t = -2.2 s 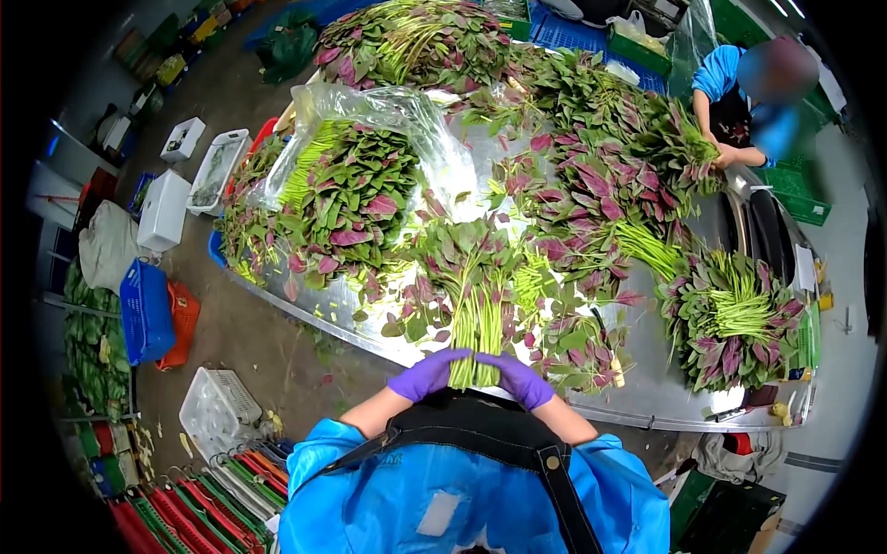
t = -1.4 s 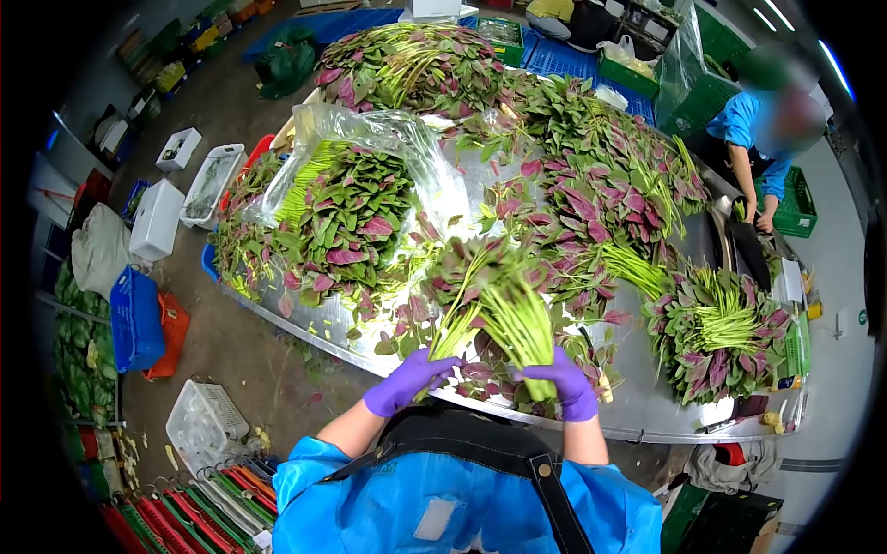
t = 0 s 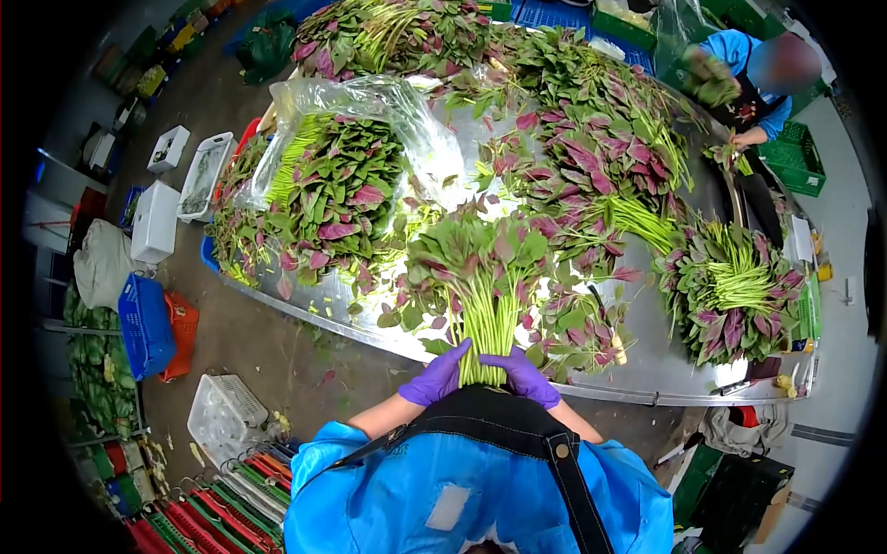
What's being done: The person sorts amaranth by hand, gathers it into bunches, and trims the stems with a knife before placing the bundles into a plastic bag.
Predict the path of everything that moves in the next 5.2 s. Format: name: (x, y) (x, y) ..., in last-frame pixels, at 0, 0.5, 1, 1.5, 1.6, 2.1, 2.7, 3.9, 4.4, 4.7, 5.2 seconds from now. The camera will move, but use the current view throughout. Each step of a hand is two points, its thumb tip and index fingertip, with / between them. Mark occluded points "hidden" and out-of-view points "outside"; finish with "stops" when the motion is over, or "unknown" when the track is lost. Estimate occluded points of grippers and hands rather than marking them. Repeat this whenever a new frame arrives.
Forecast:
bunch of red-green amaranth: (482, 288) (487, 283) (482, 285) (487, 284) (488, 285) (491, 283) (488, 283) (489, 251) (515, 297) (514, 273) (488, 279)
left hand: (468, 340)/(487, 340) (477, 348)/(502, 346) (492, 364)/(503, 352) (488, 362)/(502, 351) (486, 362)/(501, 349) (487, 362)/(501, 349) (486, 360)/(500, 347) (487, 353)/(486, 316) (482, 347)/(487, 333) (485, 356)/(494, 348) (483, 348)/(494, 337)
right hand: (483, 356)/(481, 337) (509, 312)/(524, 296) (494, 303)/(499, 284) (555, 322)/(553, 322) (590, 289)/(588, 287) (524, 308)/(525, 298) (516, 312)/(513, 304) (497, 357)/(501, 309) (484, 339)/(474, 328) (480, 337)/(476, 334) (490, 302)/(501, 290)

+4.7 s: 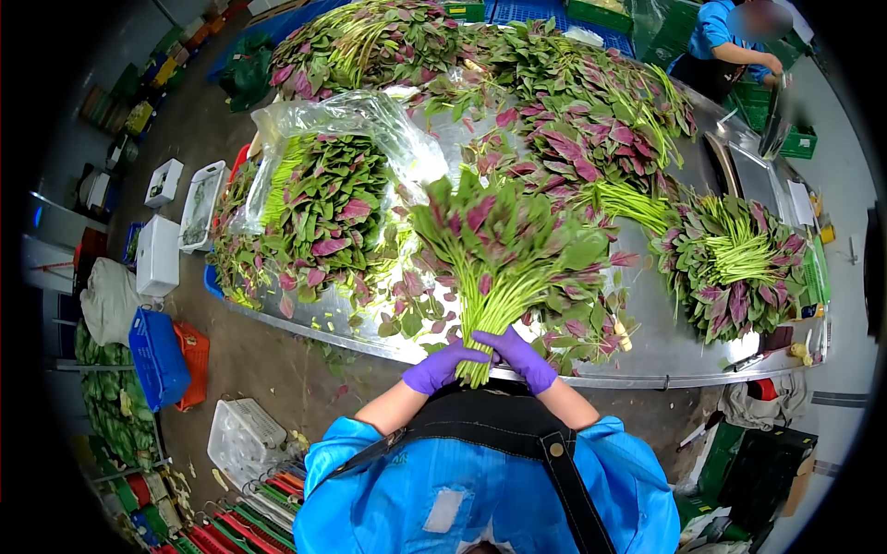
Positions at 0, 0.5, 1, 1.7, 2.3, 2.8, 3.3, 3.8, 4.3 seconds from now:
bunch of red-green amaranth: (504, 270) (480, 279) (481, 279) (484, 279) (484, 279) (488, 276) (490, 275) (513, 217) (609, 63)
left hand: (484, 356)/(493, 346) (482, 347)/(493, 335) (487, 360)/(494, 335) (490, 360)/(496, 332) (490, 356)/(494, 331) (494, 354)/(496, 333) (491, 352)/(493, 331) (532, 332)/(519, 300) (590, 283)/(574, 254)
right hand: (476, 337)/(473, 335) (485, 301)/(495, 288) (486, 303)/(491, 297) (485, 309)/(492, 292) (519, 341)/(517, 320) (492, 343)/(492, 343) (504, 369)/(502, 365) (498, 287)/(509, 258) (644, 112)/(634, 78)

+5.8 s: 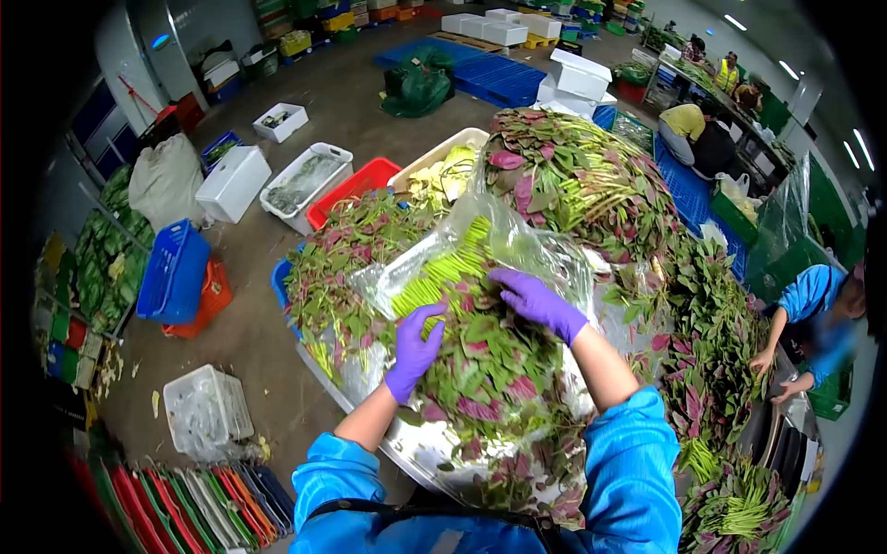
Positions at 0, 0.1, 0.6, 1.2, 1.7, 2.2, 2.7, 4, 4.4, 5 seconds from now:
bunch of red-green amaranth: hidden hidden hidden (496, 277) (501, 277) (506, 269) (521, 277) (607, 515) (598, 524) (567, 514)
clear plastic bag of amaranth: (478, 298) (478, 298) (490, 282) (494, 275) stops
left hand: (443, 325)/(440, 309) (443, 298)/(442, 277) (415, 238)/(413, 231) (450, 309)/(451, 292) (456, 310)/(456, 288) (473, 299)/(472, 279) (494, 275)/(493, 252) (613, 504)/(621, 459) (605, 506)/(609, 475) (597, 506)/(613, 477)
right hand: (505, 298)/(495, 275) (515, 255)/(512, 227) (475, 250)/(481, 242) (466, 296)/(478, 270) (473, 293)/(479, 261) (481, 290)/(477, 257) (491, 295)/(490, 260) (590, 515)/(622, 468) (584, 523)/(635, 482) (634, 548)/(641, 543)

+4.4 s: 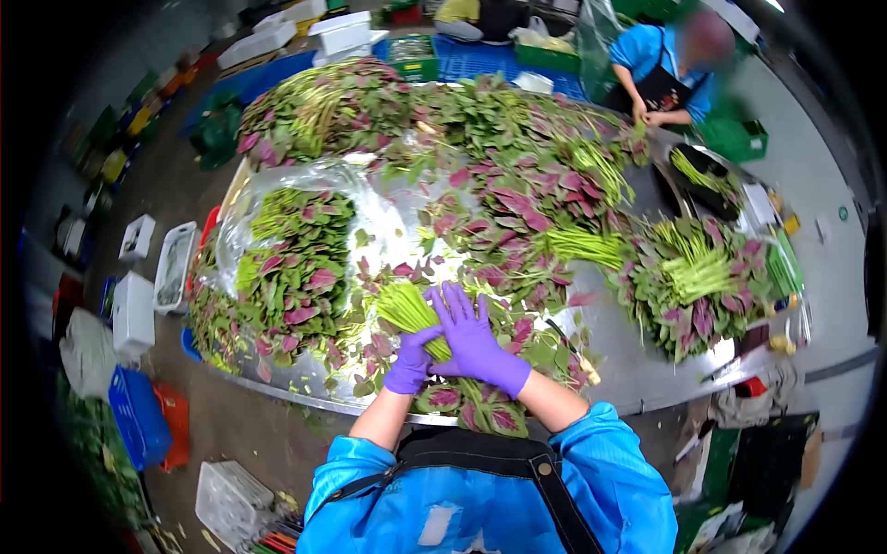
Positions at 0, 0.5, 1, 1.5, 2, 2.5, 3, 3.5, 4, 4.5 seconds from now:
bunch of red-green amaranth: (455, 353) (365, 346) (396, 356) (368, 373) (445, 318) (440, 326) (461, 328) (503, 315) (423, 361) (463, 418)
small bunch of amaranth: hidden hidden hidden hidden hidden hidden (408, 337) (328, 318) (352, 334) (352, 334)
knife with pale handle: (572, 350) (561, 339) (446, 316) (518, 335) (558, 379) stops
left hand: (439, 330)/(432, 301) (383, 323)/(390, 291) (425, 349)/(441, 326) (396, 359)/(410, 334) (434, 374)/(464, 361) (429, 362)/(443, 358) (423, 369)/(434, 366) (334, 373)/(332, 366) (451, 366)/(456, 316) (420, 460)/(454, 410)
right hand: (440, 359)/(445, 289) (574, 367)/(579, 359) (460, 333)/(467, 303) (515, 344)/(523, 332) (474, 344)/(439, 361) (450, 365)/(434, 370) (449, 380)/(440, 372) (523, 384)/(513, 363) (491, 414)/(478, 392) (529, 416)/(507, 410)

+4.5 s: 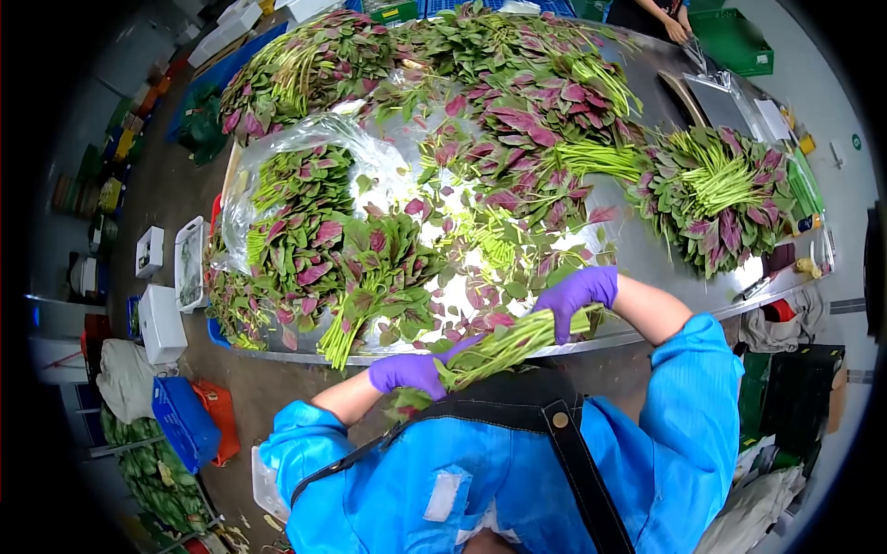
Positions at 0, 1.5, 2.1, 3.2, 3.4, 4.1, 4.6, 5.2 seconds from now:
bunch of red-green amaranth: (492, 353) (449, 310) (448, 318) (481, 315) (479, 313) (473, 316) (469, 318) hidden
left hand: (452, 404)/(482, 345) (415, 361)/(437, 320) (406, 368)/(432, 326) (430, 385)/(457, 346) (434, 388)/(464, 349) unknown
right hand: (561, 344)/(537, 340) (474, 298)/(509, 223) (494, 283)/(475, 231) (563, 245)/(576, 195) (563, 243)/(573, 190) (514, 297)/(508, 244) (506, 328)/(494, 301) (529, 306)/(527, 276)

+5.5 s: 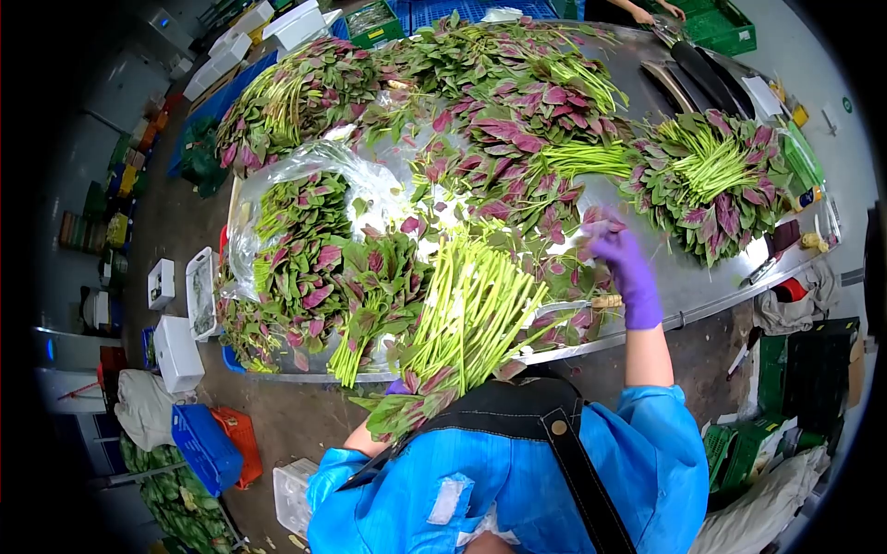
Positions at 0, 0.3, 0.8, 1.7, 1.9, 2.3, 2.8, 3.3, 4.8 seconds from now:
bunch of red-green amaranth: hidden hidden hidden hidden hidden hidden (449, 332) hidden (465, 374)
right hand: (606, 250)/(606, 207) (480, 347)/(497, 259) (518, 334)/(477, 292) (542, 284)/(530, 262) (525, 304)/(516, 283) (550, 274)/(540, 252) (487, 354)/(482, 350) (535, 326)/(528, 299) (568, 395)/(538, 378)

